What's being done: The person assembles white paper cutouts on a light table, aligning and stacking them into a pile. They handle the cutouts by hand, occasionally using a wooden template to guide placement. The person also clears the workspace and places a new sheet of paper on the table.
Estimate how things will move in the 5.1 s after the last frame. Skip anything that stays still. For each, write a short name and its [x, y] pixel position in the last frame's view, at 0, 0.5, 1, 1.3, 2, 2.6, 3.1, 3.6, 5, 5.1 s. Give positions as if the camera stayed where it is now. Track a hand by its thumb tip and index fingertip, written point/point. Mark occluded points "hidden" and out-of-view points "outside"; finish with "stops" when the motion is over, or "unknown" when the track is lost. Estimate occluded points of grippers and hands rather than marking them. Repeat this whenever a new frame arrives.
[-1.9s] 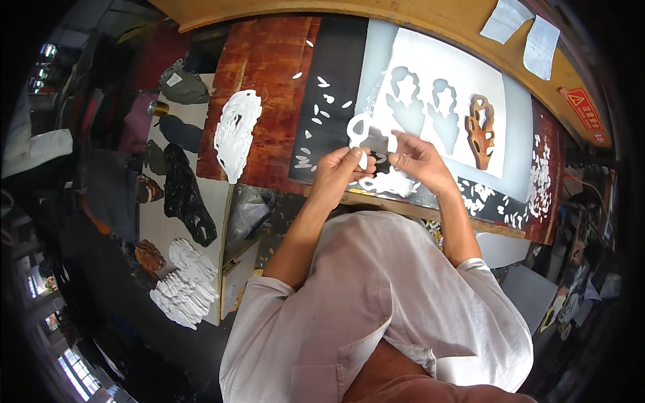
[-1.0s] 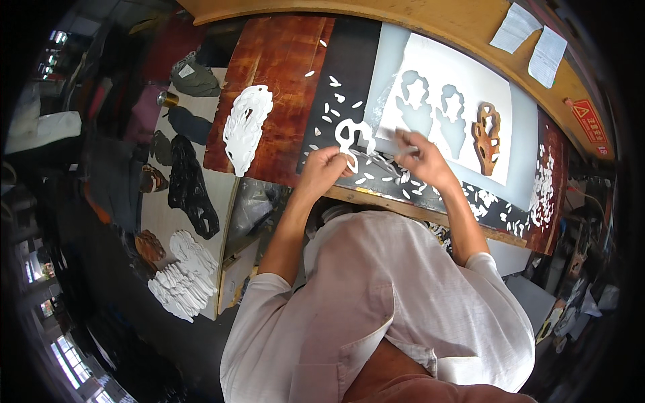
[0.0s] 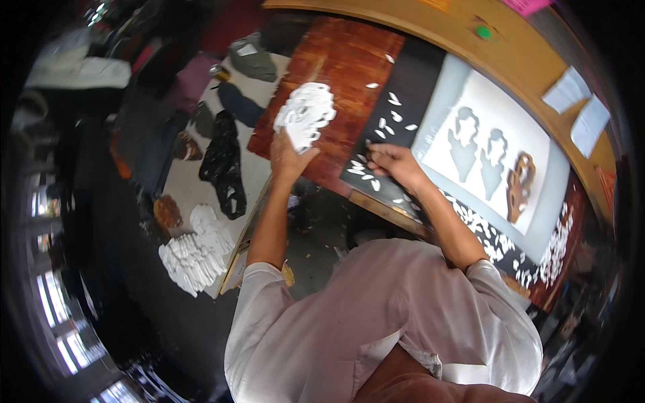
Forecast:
brown wooden cutting template: [519, 186] [522, 182] [507, 173] [494, 165] [491, 149] [491, 149] [491, 149] [483, 174] [525, 195] [522, 201]
red-brown sliding press table: [433, 149] [433, 149] [433, 149] [484, 183] [479, 186] [460, 111] [453, 153] [442, 163] stops
left hand: [311, 148]/[283, 127] [332, 131]/[302, 116] [484, 208]/[490, 199] [470, 220]/[474, 216] [463, 200]/[451, 205] [480, 94]/[465, 96] [459, 145]/[449, 148] [498, 211]/[494, 211] [466, 203]/[466, 205] [466, 212]/[466, 213]
right hand: [375, 155]/[371, 150] [510, 207]/[520, 196] [515, 197]/[522, 186] [516, 193]/[524, 181] [540, 227]/[545, 220] [531, 143]/[531, 146] [498, 178]/[499, 180] [497, 193]/[508, 178] [520, 211]/[526, 197] [501, 209]/[500, 197]

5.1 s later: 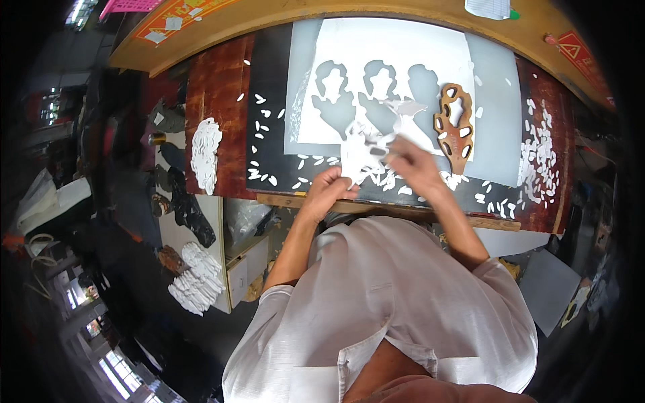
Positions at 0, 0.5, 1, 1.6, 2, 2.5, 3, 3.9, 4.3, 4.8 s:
white paper cutout: [364, 149] [344, 148] [335, 152] [327, 168] [329, 171] [295, 164] [272, 151] [204, 151] [198, 155] [207, 147]
left hand: [347, 177]/[353, 176] [321, 165]/[330, 160] [325, 166]/[329, 166] [304, 175]/[312, 174] [305, 188]/[309, 185] [267, 195]/[266, 191] [243, 155]/[250, 153] [185, 176]/[194, 158] [189, 182]/[186, 181] [221, 168]/[199, 164]
right hand: [395, 154]/[399, 138] [346, 163]/[354, 145] [329, 163]/[326, 151] [449, 124]/[439, 134] [358, 142]/[362, 146] [306, 124]/[296, 129] [259, 138]/[253, 145] [178, 132]/[175, 136] [196, 135]/[201, 134] [406, 128]/[411, 116]

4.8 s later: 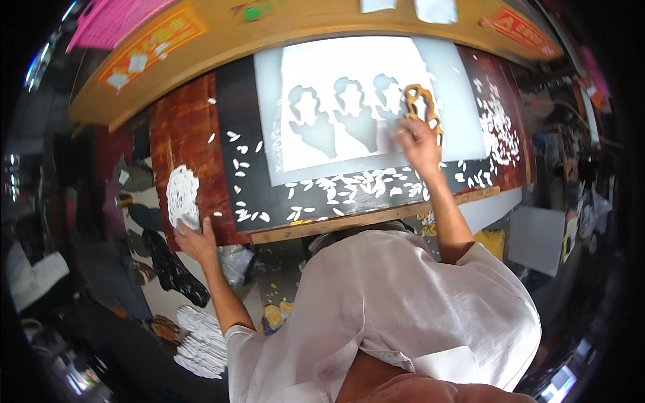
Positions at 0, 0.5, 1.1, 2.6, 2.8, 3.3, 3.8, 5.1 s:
brown wooden cutting template: [423, 114] [436, 109] [500, 160] [339, 76] [332, 77] [346, 98] hidden [340, 59]
large white sheet: [353, 101] [368, 97] [385, 107] [376, 112] [369, 102] [389, 137] [392, 134] [386, 94]
red-brown sliding press table: [348, 141] [348, 141] [348, 141] [348, 141] [348, 141] [353, 162] [361, 141] [354, 120]
left hand: [207, 217]/[182, 217] [414, 162]/[412, 134] [434, 165]/[435, 149] [323, 149]/[320, 137] [320, 145]/[318, 136] [321, 200]/[323, 194] [322, 160]/[320, 161] [339, 99]/[339, 98]
right hand: [392, 134]/[392, 123] [444, 133]/[445, 119] [521, 175]/[505, 157] [332, 101]/[332, 83] [325, 104]/[324, 86] [417, 122]/[420, 109] [464, 109]/[469, 100] [330, 85]/[332, 63]

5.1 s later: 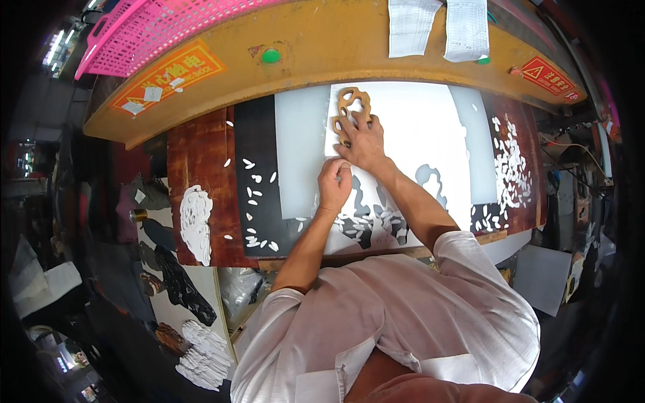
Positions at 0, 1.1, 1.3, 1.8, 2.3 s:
brown wooden cutting template: [353, 117] [390, 114] [393, 122] hidden hidden
red-brown sliding press table: [358, 173] [358, 173] [358, 173] [382, 175] [393, 153]
left hand: [347, 166]/[347, 164] [358, 177]/[360, 168] [352, 174]/[354, 163] [317, 189]/[312, 198] [315, 162]/[306, 164]
right hand: [341, 144]/[344, 120] [387, 142]/[386, 120] [413, 153]/[418, 136] [477, 171]/[478, 174] [485, 164]/[488, 159]

